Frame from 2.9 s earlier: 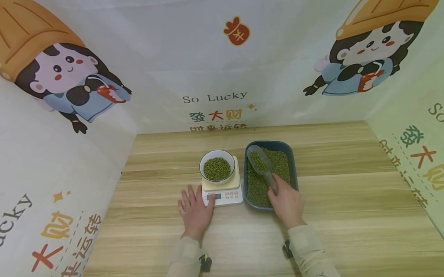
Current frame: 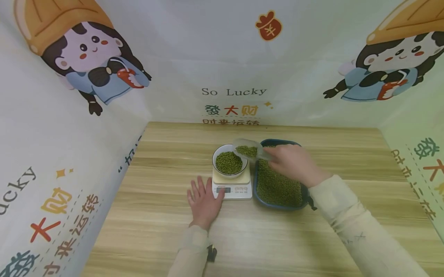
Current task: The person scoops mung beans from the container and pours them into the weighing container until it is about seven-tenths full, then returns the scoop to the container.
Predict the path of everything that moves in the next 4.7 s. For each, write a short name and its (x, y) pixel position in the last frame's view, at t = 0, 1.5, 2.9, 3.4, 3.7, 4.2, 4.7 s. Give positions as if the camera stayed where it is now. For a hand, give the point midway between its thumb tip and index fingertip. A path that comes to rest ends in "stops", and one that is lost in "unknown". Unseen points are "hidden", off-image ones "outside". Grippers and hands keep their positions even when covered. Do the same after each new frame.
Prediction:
translucent gray plastic scoop: (253, 151) (300, 177) (276, 162) stops
right hand: (258, 154) (305, 169) (276, 170) (273, 178) stops

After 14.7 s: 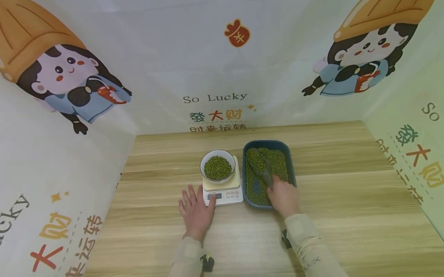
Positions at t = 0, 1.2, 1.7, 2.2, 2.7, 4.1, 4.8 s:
translucent gray plastic scoop: (260, 165) (260, 166) (260, 166) (261, 164) (262, 160) (271, 147) (243, 151)
right hand: (263, 179) (262, 179) (262, 179) (263, 177) (264, 175) (267, 163) (249, 156)

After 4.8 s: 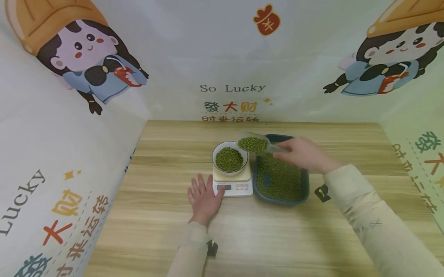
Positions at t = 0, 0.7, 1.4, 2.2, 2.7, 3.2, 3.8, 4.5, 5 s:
translucent gray plastic scoop: (258, 145) (250, 149) (248, 147) (270, 136) (299, 181) (293, 169) (288, 156) (280, 160) (272, 158)
right hand: (264, 151) (256, 150) (258, 155) (275, 142) (300, 169) unknown

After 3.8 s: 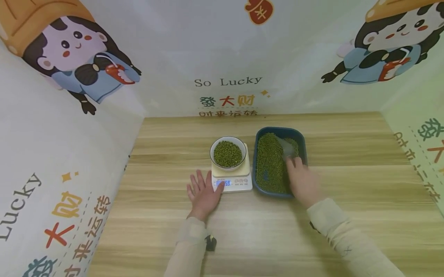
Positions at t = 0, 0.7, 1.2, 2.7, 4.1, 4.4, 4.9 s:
translucent gray plastic scoop: (287, 150) (278, 154) (271, 153) stops
right hand: (281, 165) (275, 165) stops

